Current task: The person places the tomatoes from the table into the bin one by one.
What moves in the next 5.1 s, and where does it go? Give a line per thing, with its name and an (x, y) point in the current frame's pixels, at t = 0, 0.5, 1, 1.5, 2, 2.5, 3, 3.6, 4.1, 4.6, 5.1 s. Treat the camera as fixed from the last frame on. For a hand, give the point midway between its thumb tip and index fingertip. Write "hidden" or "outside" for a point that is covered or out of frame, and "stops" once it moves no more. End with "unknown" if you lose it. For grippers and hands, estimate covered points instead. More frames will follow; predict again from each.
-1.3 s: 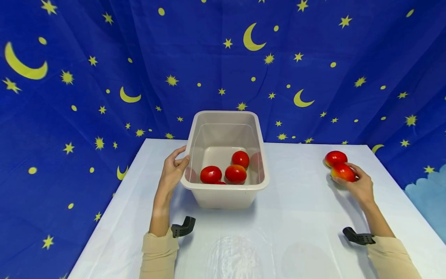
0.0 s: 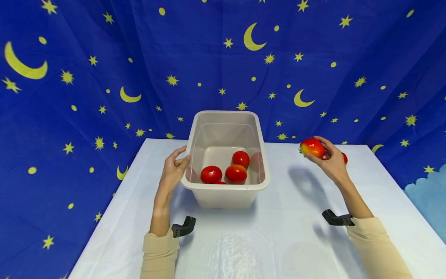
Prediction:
red tomato with yellowish stem end: (312, 148) (301, 142) (291, 140) (285, 139) (283, 138) (274, 135) (256, 139) (247, 140) (241, 181) stops
right hand: (310, 145) (300, 139) (289, 136) (285, 136) (282, 137) (272, 133) (256, 136) (249, 139) (251, 138) (265, 135) (287, 136)

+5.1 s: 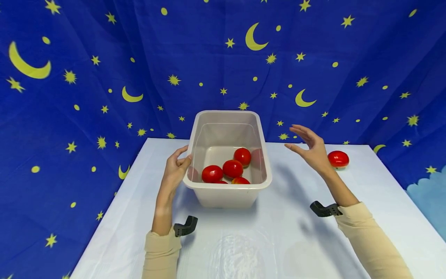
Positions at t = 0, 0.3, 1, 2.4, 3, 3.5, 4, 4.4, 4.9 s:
right hand: (289, 136) (296, 135) (315, 144) (337, 152) (344, 157) (341, 158) (342, 158) (342, 159) (343, 155)

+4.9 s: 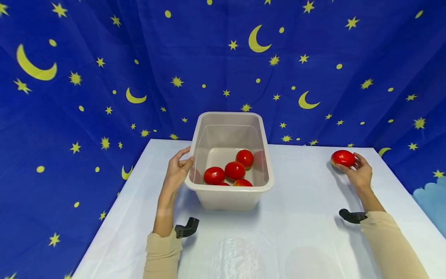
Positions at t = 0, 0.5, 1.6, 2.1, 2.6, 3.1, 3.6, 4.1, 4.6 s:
red tomato with yellowish stem end: (343, 159) (328, 147) (280, 135) (268, 137) (253, 139) (246, 141) (245, 144) (246, 172) (246, 172)
right hand: (347, 158) (331, 146) (284, 135) (271, 137) (257, 139) (251, 140) (248, 144) (251, 140) (260, 139)

